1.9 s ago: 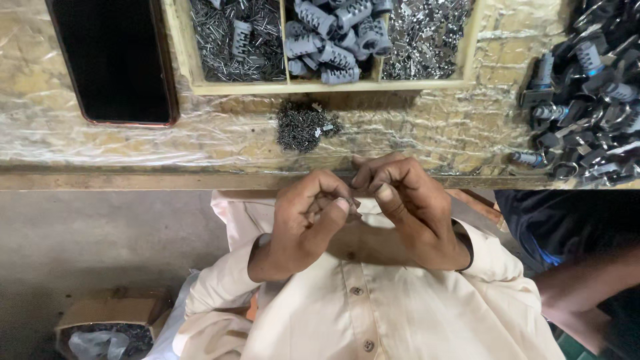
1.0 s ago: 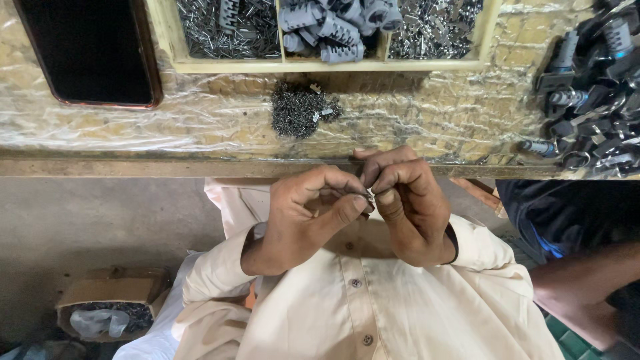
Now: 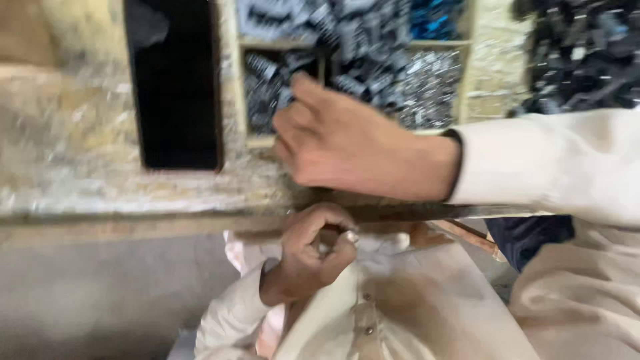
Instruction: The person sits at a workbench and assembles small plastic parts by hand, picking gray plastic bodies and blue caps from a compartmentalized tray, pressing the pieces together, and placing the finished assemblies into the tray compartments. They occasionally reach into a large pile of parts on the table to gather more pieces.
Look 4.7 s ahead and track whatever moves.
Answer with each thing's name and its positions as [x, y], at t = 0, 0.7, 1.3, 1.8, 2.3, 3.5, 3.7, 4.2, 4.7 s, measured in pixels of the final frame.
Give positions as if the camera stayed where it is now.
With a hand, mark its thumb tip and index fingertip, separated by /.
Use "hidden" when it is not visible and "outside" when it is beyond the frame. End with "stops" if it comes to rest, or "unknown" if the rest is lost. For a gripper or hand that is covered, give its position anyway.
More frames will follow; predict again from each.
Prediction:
gray plastic lock cylinder: [281, 105] [281, 105] [281, 105] [281, 105] [281, 105] [281, 105] [281, 105] [281, 105] [324, 163]
small metal shutter plate: [355, 237] [356, 230] [357, 224] [360, 228] [368, 232] [373, 235] [370, 237] [371, 236] [357, 223]
left hand: [346, 239]/[346, 230] [324, 227]/[326, 223] [348, 221]/[348, 215] [349, 224]/[353, 218] [362, 232]/[362, 227] [365, 238]/[366, 234] [363, 238]/[365, 232] [364, 239]/[365, 232] [346, 225]/[347, 215]
right hand: [321, 156]/[318, 142] [280, 145]/[277, 119] [310, 129]/[306, 108] [379, 232]/[373, 213] [380, 233]/[384, 229] [380, 242]/[384, 229] [384, 240]/[384, 231] [381, 239]/[385, 231] [346, 142]/[343, 122]

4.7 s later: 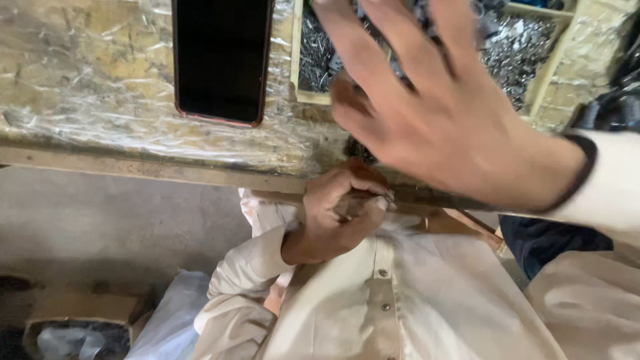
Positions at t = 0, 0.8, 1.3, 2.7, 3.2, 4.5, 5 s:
gray plastic lock cylinder: [374, 131] [419, 222] [415, 236] [423, 199] hidden hidden [434, 247]
blue cap: hidden hidden hidden hidden [456, 206] [388, 221] [391, 248]
small metal shutter plate: [390, 202] [387, 232] hidden hidden hidden hidden hidden
left hand: [378, 202]/[380, 192] [380, 226]/[384, 225] [396, 240]/[389, 233] [412, 219]/[411, 217] [393, 204]/[396, 198] [373, 230]/[379, 192] [398, 256]/[398, 241]
right hand: [398, 113]/[400, 89] [416, 231]/[420, 211] [414, 246]/[417, 221] outside [459, 219]/[452, 194] [402, 231]/[414, 221] [474, 227]/[495, 205]

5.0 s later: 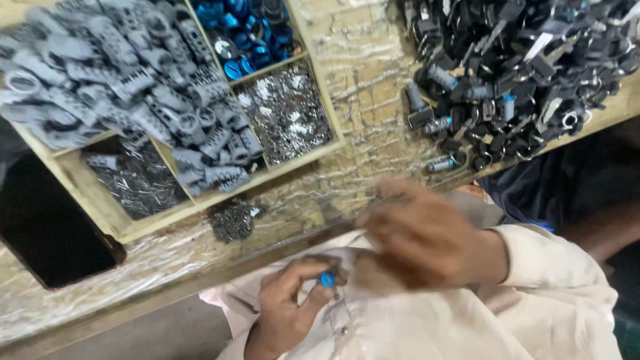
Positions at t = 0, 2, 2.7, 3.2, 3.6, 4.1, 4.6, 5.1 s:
gray plastic lock cylinder: [326, 283] hidden [381, 126] stops
blue cap: [327, 279] hidden hidden hidden hidden [376, 116] stops
small metal shutter plate: hidden hidden hidden [319, 118] [326, 126] [323, 214] [319, 309] [304, 278]
left hand: [336, 284]/[332, 268] [308, 191]/[305, 176] [320, 247]/[301, 229] [327, 254]/[307, 236] [328, 257]/[308, 237] [327, 300]/[333, 277] [312, 321]/[301, 313] [296, 282]/[294, 274]
right hand: [353, 248]/[357, 222] [347, 153]/[338, 146] [315, 130]/[280, 114] [344, 124]/[334, 122] [358, 120]/[345, 120] [329, 270]/[323, 281] [319, 235]/[302, 212] [333, 207]/[319, 200]

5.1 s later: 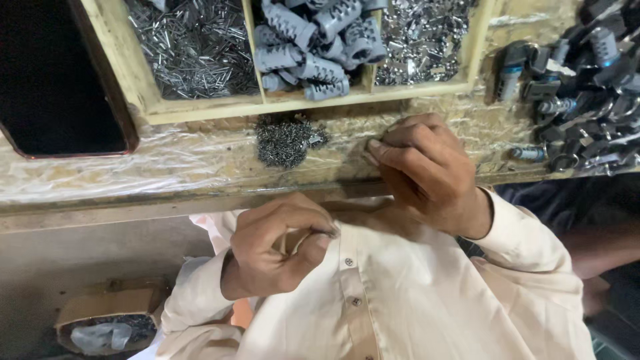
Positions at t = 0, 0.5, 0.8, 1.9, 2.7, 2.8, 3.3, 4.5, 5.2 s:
gray plastic lock cylinder: outside outside outside outside outside outside outside [317, 214] [372, 223]
small metal shutter plate: [334, 231] [328, 228] [359, 218] hidden [346, 199] [356, 195] [364, 203] hidden hidden
left hand: [324, 232]/[324, 224] [324, 223]/[327, 217] [352, 223]/[347, 214] [337, 207]/[330, 198] [339, 200]/[339, 195] [346, 198]/[347, 195] [354, 205]/[353, 198] [329, 232]/[334, 221] [352, 230]/[349, 220]
right hand: [382, 163]/[377, 151] [377, 191]/[371, 178] [382, 217]/[382, 212] [320, 99]/[295, 69] [385, 200]/[386, 197] [384, 198]/[386, 191] [383, 207]/[387, 198] [329, 213]/[315, 187] [387, 226]/[377, 200]

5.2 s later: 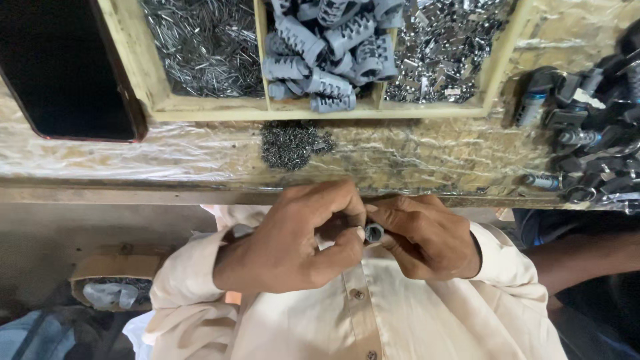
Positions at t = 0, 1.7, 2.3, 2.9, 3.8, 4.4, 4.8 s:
gray plastic lock cylinder: [529, 111] [529, 111] [529, 111] [529, 111] [529, 111] [529, 111] [487, 128]
gray plastic lock cylinder: [373, 233] hidden [349, 219] [314, 191] [327, 225] [339, 256] [346, 221]
blue cap: [535, 97] [535, 97] [535, 97] [535, 97] [535, 97] [535, 97] [480, 148]
blue cap: hidden hidden hidden hidden [348, 211] [347, 258] [356, 220]
black-headed keys on a ring: [542, 81] [542, 81] [542, 81] [542, 81] [542, 81] [542, 81] [482, 186]
left hand: [351, 239]/[349, 228] [360, 235]/[356, 231] [345, 224]/[342, 219] [315, 191]/[315, 188] [329, 216]/[341, 190] [360, 255]/[364, 234] [352, 224]/[354, 207]

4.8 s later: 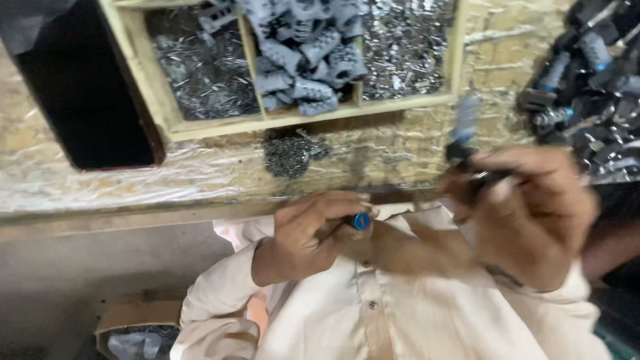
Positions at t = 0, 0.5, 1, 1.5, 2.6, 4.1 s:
gray plastic lock cylinder: [465, 115] [391, 158] hidden hidden hidden hidden
blue cap: [462, 134] [392, 175] hidden hidden hidden hidden
black-headed keys on a ring: [470, 167] [387, 204] hidden hidden hidden hidden
small metal shutter plate: hidden hidden hidden hidden [285, 284] [360, 228]
left hand: [359, 225]/[357, 208] [359, 219]/[352, 205] [369, 227]/[323, 162] [366, 227]/[340, 179] [274, 287]/[285, 278] [356, 232]/[354, 222]
right hand: [496, 168]/[492, 145] [391, 246]/[413, 224] unknown

